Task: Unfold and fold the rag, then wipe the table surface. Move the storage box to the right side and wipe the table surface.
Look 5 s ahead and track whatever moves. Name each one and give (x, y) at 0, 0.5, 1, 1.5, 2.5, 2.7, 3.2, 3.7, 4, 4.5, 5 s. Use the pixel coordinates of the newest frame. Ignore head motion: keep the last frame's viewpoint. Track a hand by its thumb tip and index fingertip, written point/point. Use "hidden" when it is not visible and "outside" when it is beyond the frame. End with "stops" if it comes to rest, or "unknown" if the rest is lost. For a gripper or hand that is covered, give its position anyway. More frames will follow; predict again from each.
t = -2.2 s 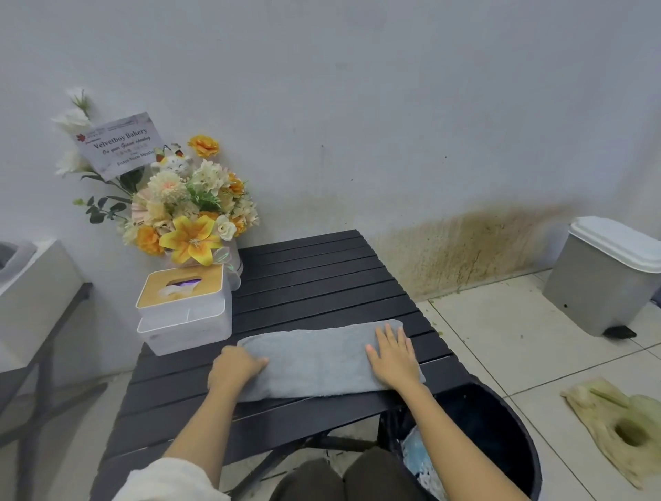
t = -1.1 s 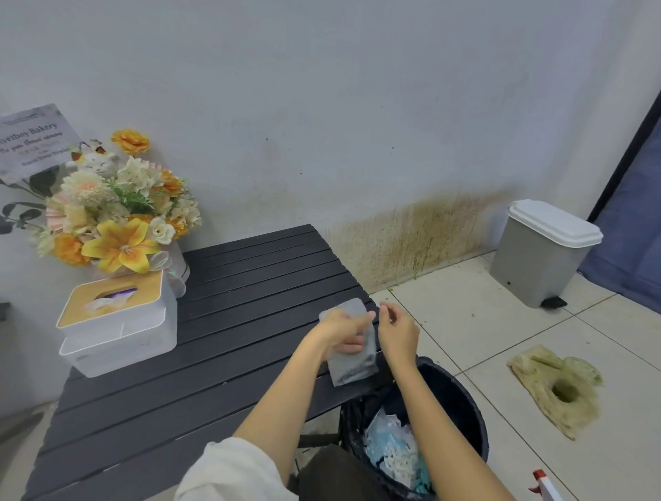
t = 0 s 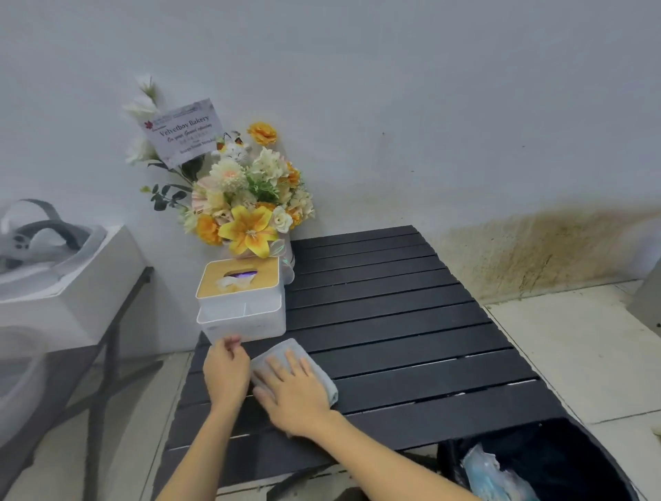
gray rag: (296, 372) (282, 378) (282, 378) (282, 378) (229, 327) (257, 312) (228, 328) (294, 312) (312, 282) (311, 276) (325, 320)
white storage box with wooden tissue lid: (242, 299) (251, 296) (409, 284) (424, 298) (422, 288) stops
left hand: (234, 345)/(238, 338) (223, 316)/(219, 297) (376, 302)/(359, 270) (357, 313)/(327, 305) (232, 318)/(209, 314) (263, 299)/(255, 290) (222, 320)/(223, 315) (295, 311)/(299, 292) (308, 288)/(314, 287) (312, 269)/(316, 258) (327, 307)/(350, 305)
right hand: (257, 386)/(257, 364) (284, 302)/(279, 268) (447, 291)/(435, 271) (458, 302)/(481, 281) (334, 318)/(343, 300) (332, 317)/(341, 299) (332, 319)/(340, 302) (335, 319)/(338, 304) (361, 311)/(358, 299) (366, 310)/(363, 296) (374, 314)/(376, 294)

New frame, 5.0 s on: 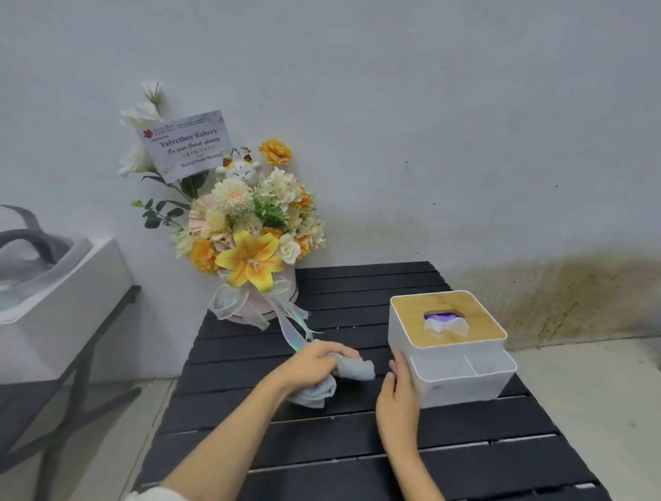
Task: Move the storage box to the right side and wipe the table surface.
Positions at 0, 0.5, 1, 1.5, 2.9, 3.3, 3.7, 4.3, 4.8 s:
gray rag: (328, 379) (259, 375) (204, 425) (350, 445) outside outside outside (474, 449) (611, 480)
left hand: (331, 359)/(359, 358) (265, 381)/(276, 361) (198, 396)/(212, 382) (355, 427)/(363, 414) (501, 454)/(495, 421) (513, 457)/(508, 431) (504, 452)/(501, 433) (351, 414)/(351, 402) (341, 419)/(336, 398)
right hand: (388, 374)/(390, 347) (377, 388)/(381, 365) (386, 415)/(379, 390) (403, 420)/(389, 398) outside outside outside (435, 451)/(429, 425) (565, 452)/(558, 420)

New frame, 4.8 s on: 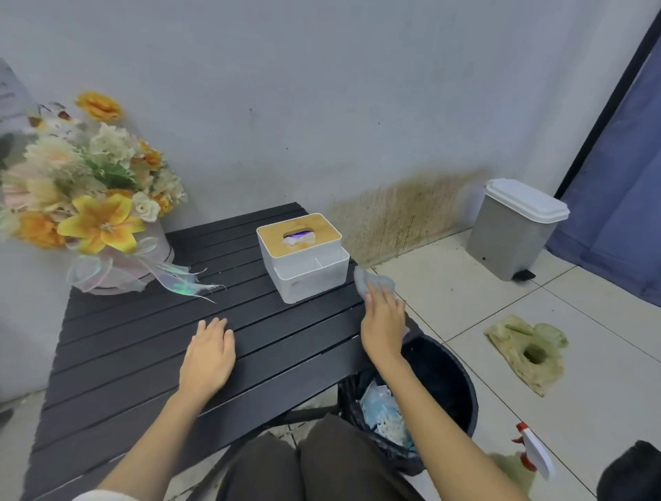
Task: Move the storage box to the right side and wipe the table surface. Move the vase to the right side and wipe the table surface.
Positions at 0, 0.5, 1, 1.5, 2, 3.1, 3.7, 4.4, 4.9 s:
gray rag: (376, 291) (226, 291) (128, 305) (98, 302) (197, 249) (159, 291) (159, 291) (159, 291) (180, 305)
pink vase of flowers with card: (98, 196) (98, 196) (98, 196) (98, 196) (98, 196) (120, 202) (252, 126) (290, 157) (300, 157)
left hand: (227, 332)/(223, 322) (91, 368)/(75, 349) (81, 367)/(69, 344) (79, 368)/(62, 346) (82, 364)/(67, 342) (95, 235)/(108, 234) (226, 155)/(240, 166) (277, 175)/(268, 196) (150, 311)/(161, 301)
right hand: (372, 295)/(370, 280) (223, 303)/(234, 284) (136, 324)/(135, 314) (72, 324)/(72, 318) (202, 255)/(205, 249) (138, 208)/(149, 220) (281, 144)/(264, 160) (329, 181)/(328, 201) (224, 292)/(224, 281)

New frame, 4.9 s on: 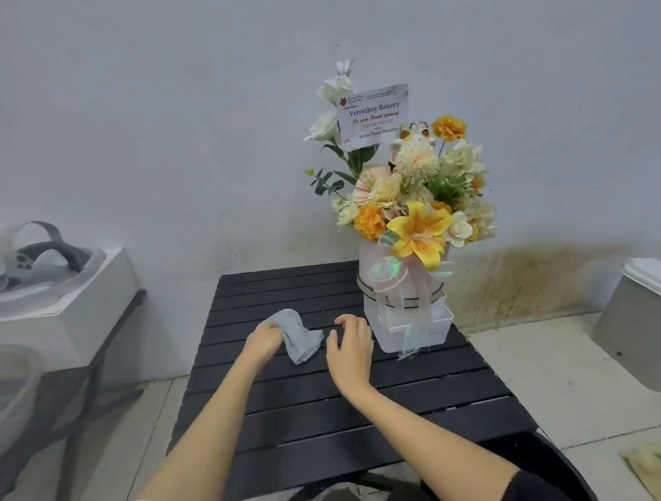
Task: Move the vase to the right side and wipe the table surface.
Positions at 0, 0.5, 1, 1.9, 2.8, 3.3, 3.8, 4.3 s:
gray rag: (295, 335) (301, 307) (261, 331) (336, 301) (271, 284) (287, 286) (266, 282) (328, 297)
left hand: (275, 334)/(281, 328) (224, 335)/(212, 320) (215, 337)/(201, 324) (214, 333)/(203, 325) (220, 322)/(207, 310) (219, 323)/(207, 311) (220, 324)/(206, 311) (216, 328)/(214, 324)
right hand: (335, 331)/(336, 321) (293, 301)/(298, 289) (250, 328)/(248, 323) (328, 299)/(331, 294) (263, 277)/(262, 275) (280, 283)/(280, 284) (256, 277)/(256, 278) (323, 292)/(322, 287)

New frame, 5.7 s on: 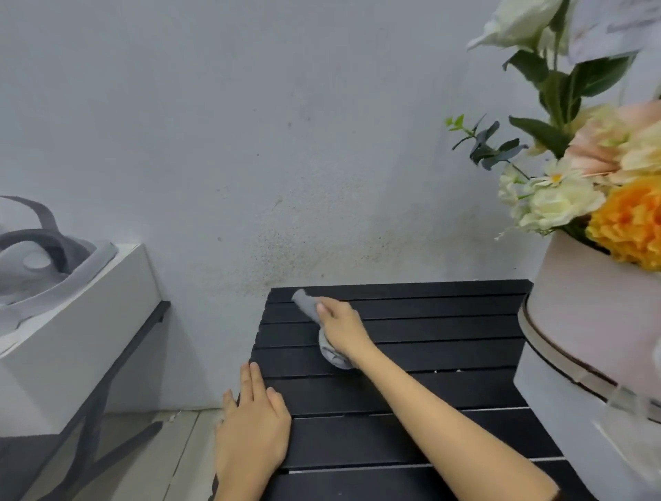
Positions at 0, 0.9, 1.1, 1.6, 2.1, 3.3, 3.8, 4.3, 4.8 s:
gray rag: (326, 331) (366, 353) (442, 352) (313, 400) (281, 483) outside (448, 361) outside outside
left hand: (271, 387)/(254, 361) (249, 388)/(234, 368) (232, 382)/(236, 349) (217, 440)/(227, 450) (177, 432)/(178, 423) outside/(280, 476) (341, 496)/(300, 436) (324, 490)/(310, 451) outside
right hand: (322, 303)/(311, 299) (372, 338)/(356, 320) (433, 360)/(427, 359) (299, 392)/(287, 373) outside/(204, 481) outside (451, 360)/(447, 342) outside outside

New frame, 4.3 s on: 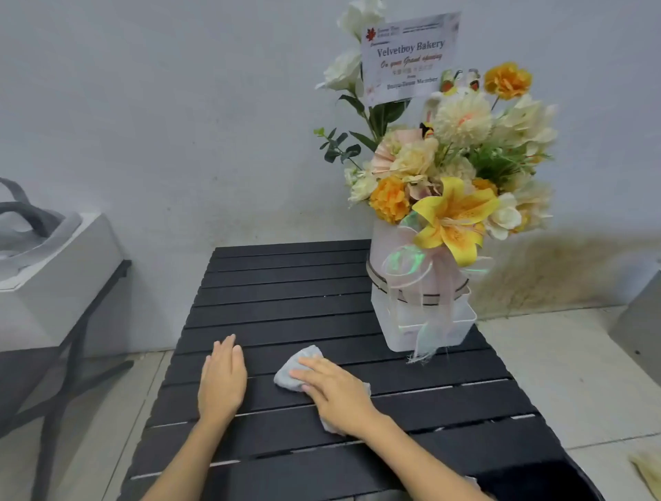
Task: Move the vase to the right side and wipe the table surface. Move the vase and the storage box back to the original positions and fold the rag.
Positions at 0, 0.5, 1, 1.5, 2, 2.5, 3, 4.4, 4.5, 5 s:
gray rag: (312, 382) (521, 419) (283, 405) (192, 409) (432, 409) (440, 377) stops
white storage box with wooden tissue lid: (423, 321) (423, 321) (423, 321) (423, 321) (423, 321) (423, 321) (423, 321) (423, 321) (423, 321) (410, 288)
pink vase of flowers with card: (436, 194) (436, 194) (436, 194) (436, 194) (436, 194) (436, 194) (434, 193) (376, 203) (378, 205) (388, 194)
left hand: (233, 348)/(229, 335) (287, 358)/(291, 345) (148, 402)/(166, 385) (76, 415)/(98, 393) (318, 402)/(319, 380) (375, 303)/(355, 303) (421, 214)/(422, 234) (357, 230)/(344, 238) (361, 225)/(340, 236) (393, 272)/(388, 274)
right hand: (305, 380)/(290, 366) (512, 413)/(501, 388) (275, 397)/(271, 376) (198, 401)/(184, 375) (426, 398)/(410, 373) (443, 335)/(454, 325) (465, 220)/(452, 213) (400, 227)/(401, 230) (414, 235)/(424, 234) (437, 270)/(436, 273)

